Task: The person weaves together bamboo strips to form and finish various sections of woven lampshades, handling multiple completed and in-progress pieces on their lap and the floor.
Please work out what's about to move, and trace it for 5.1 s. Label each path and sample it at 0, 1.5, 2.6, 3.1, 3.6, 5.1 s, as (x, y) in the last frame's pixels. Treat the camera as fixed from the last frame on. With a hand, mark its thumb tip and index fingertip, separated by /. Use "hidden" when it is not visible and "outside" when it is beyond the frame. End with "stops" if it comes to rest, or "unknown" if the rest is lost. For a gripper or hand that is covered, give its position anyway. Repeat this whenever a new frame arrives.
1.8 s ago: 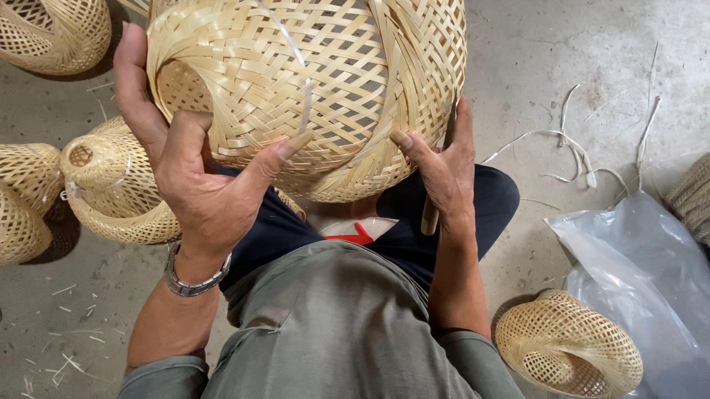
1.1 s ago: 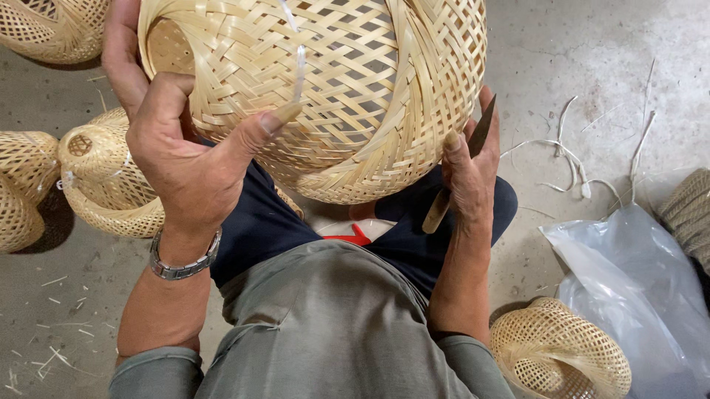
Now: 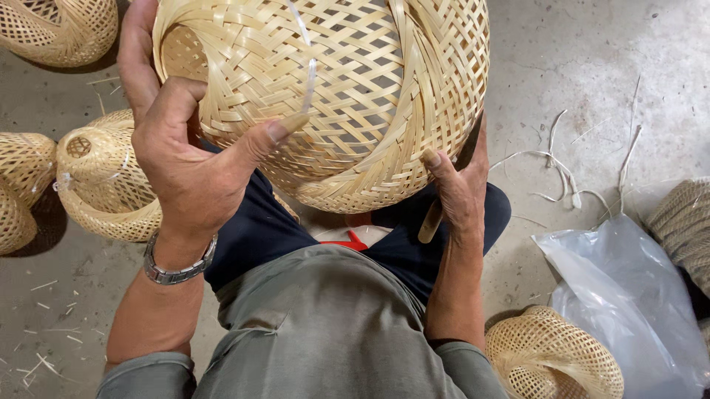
large woven bamboo lampshade with white tie: (331, 86) (336, 74) (306, 51) (308, 39) (321, 44) (281, 58)
knife with wooden handle: (453, 183) (462, 175) (403, 228) (352, 196) (321, 211) (321, 211)
left hand: (287, 123)/(243, 88) (306, 202)/(252, 181) (304, 180)/(268, 159) (317, 163)/(282, 153) (313, 136)/(279, 121) (310, 195)/(252, 172)
right hand: (425, 153)/(468, 103) (423, 121)/(456, 88) (404, 195)/(392, 188) (349, 194)/(349, 195) (340, 189)/(350, 172) (397, 126)/(407, 108)

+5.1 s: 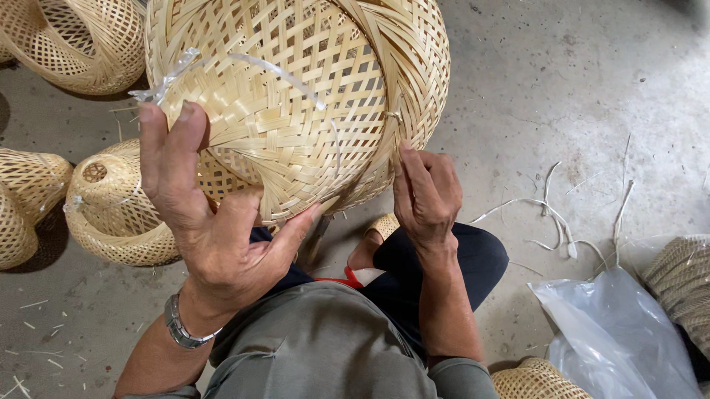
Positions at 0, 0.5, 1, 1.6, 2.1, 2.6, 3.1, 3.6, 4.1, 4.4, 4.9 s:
large woven bamboo lampshade with white tie: (300, 94) (300, 92) (305, 95) (311, 97) (316, 98) (324, 101) (333, 107) (335, 105) (317, 110) (284, 127) (291, 151)
left hand: (318, 214)/(268, 190) (318, 212)/(263, 195) (315, 219)/(263, 201) (305, 217)/(254, 195) (312, 223)/(261, 192) (307, 223)/(255, 204) (321, 230)/(270, 183) (312, 212)/(265, 193) (313, 270)/(279, 222) (177, 212)/(117, 148) (199, 205)/(151, 157)
right hand: (398, 158)/(408, 142) (393, 156)/(396, 135) (392, 158)/(399, 140) (394, 169)/(416, 140) (403, 163)/(417, 158) (416, 172)/(479, 134) (405, 167)/(479, 136) (408, 171)/(466, 132) (426, 169)/(463, 120) (407, 189)/(425, 134) (406, 180)/(421, 137)

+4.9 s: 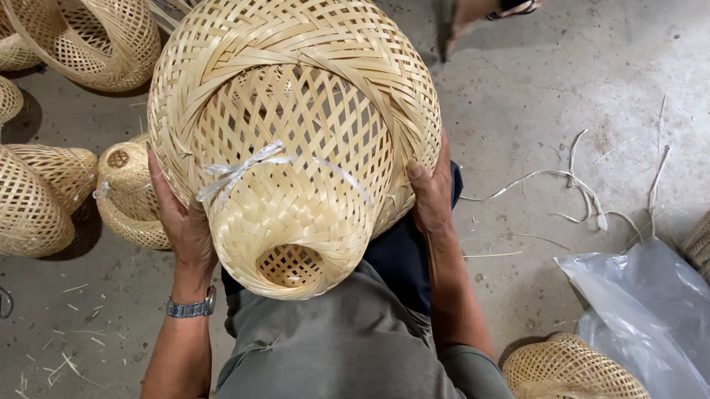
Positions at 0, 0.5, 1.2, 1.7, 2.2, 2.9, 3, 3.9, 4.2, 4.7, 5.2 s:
large woven bamboo lampshade with white tie: (293, 139) (292, 159) (318, 190) (312, 191) (310, 191) (308, 191) (309, 191) (317, 189) (314, 183) (313, 172) (319, 155)
left hand: (202, 197)/(155, 150) (204, 203)/(146, 162) (244, 184)/(177, 69) (233, 178)/(194, 93) (232, 178)/(200, 101) (227, 176)/(204, 103) (230, 173)/(205, 102) (196, 158)/(193, 101) (233, 180)/(201, 106) (217, 204)/(156, 146) (239, 225)/(189, 186)
right hand: (414, 166)/(430, 119) (395, 198)/(436, 142) (405, 228)/(450, 159) (410, 177)/(445, 135) (391, 176)/(437, 136) (404, 178)/(434, 137) (403, 173)/(434, 135) (402, 170)/(443, 135) (402, 162)/(444, 130) (402, 155)/(446, 122) (419, 142)/(459, 115)

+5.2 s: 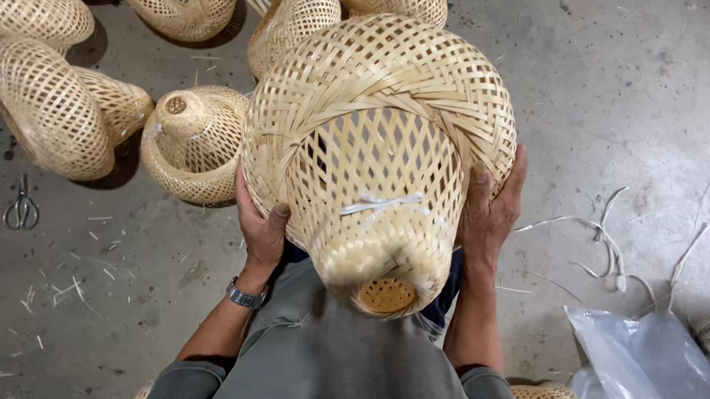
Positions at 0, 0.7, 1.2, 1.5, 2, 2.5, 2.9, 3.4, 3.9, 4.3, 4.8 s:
large woven bamboo lampshade with white tie: (377, 155) (385, 126) (361, 128) (358, 136) (359, 151) (362, 160) (370, 170) (388, 148) (378, 148) (387, 139) (385, 134)
left hand: (286, 207)/(239, 158) (289, 163)/(247, 96) (259, 138)/(231, 89) (260, 112)/(241, 73) (270, 115)/(250, 73) (290, 129)/(267, 73) (277, 172)/(243, 103) (297, 139)/(266, 80) (319, 103)/(287, 38) (338, 88)/(304, 26) (338, 69)/(313, 26)
right hand: (481, 165)/(523, 146) (532, 169)/(512, 159) (472, 185)/(495, 164) (472, 180)/(506, 139) (469, 195)/(495, 153) (469, 164)/(496, 116) (463, 167)/(488, 124) (486, 156)/(496, 132) (468, 160)/(487, 128) (479, 153)/(499, 129) (480, 147)/(497, 124)

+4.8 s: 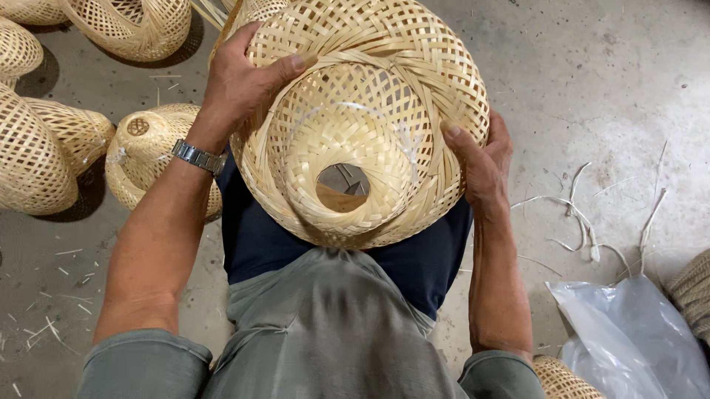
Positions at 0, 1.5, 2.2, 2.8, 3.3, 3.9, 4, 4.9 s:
large woven bamboo lampshade with white tie: (357, 124) (357, 89) (348, 91) (339, 96) (310, 90) (284, 79) (282, 80) (289, 89)
left hand: (303, 64)/(277, 25) (253, 138)/(250, 95) (212, 137)/(222, 91) (205, 143)/(243, 110) (192, 169)/(215, 119) (182, 179)/(200, 122) (183, 179)/(203, 121) (208, 167)/(219, 112)
right hand: (450, 127)/(466, 105) (448, 139)/(494, 106) (446, 143)/(493, 102) (476, 115)/(486, 74) (450, 160)/(465, 146) (429, 139)/(447, 122) (429, 139)/(447, 124) (431, 162)/(438, 146)

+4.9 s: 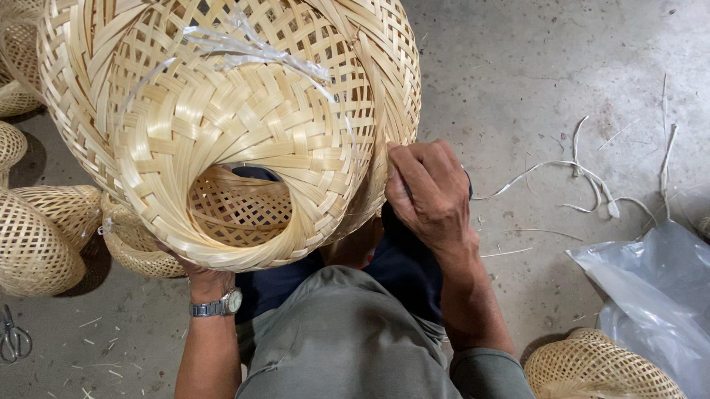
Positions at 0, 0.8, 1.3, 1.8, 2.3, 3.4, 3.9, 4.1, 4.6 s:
large woven bamboo lampshade with white tie: (231, 122) (232, 120) (232, 108) (225, 127) (206, 135) (198, 136) (199, 136) (201, 129) (202, 127)
left hand: (168, 216)/(177, 156) (164, 212)/(173, 153) (162, 229)/(169, 171) unknown
right hand: (391, 163)/(392, 147) (389, 163)/(390, 137) (389, 153)/(394, 124) (395, 158)/(395, 145) (383, 141)/(388, 124) (377, 158)/(374, 139) (372, 168)/(367, 146) stops

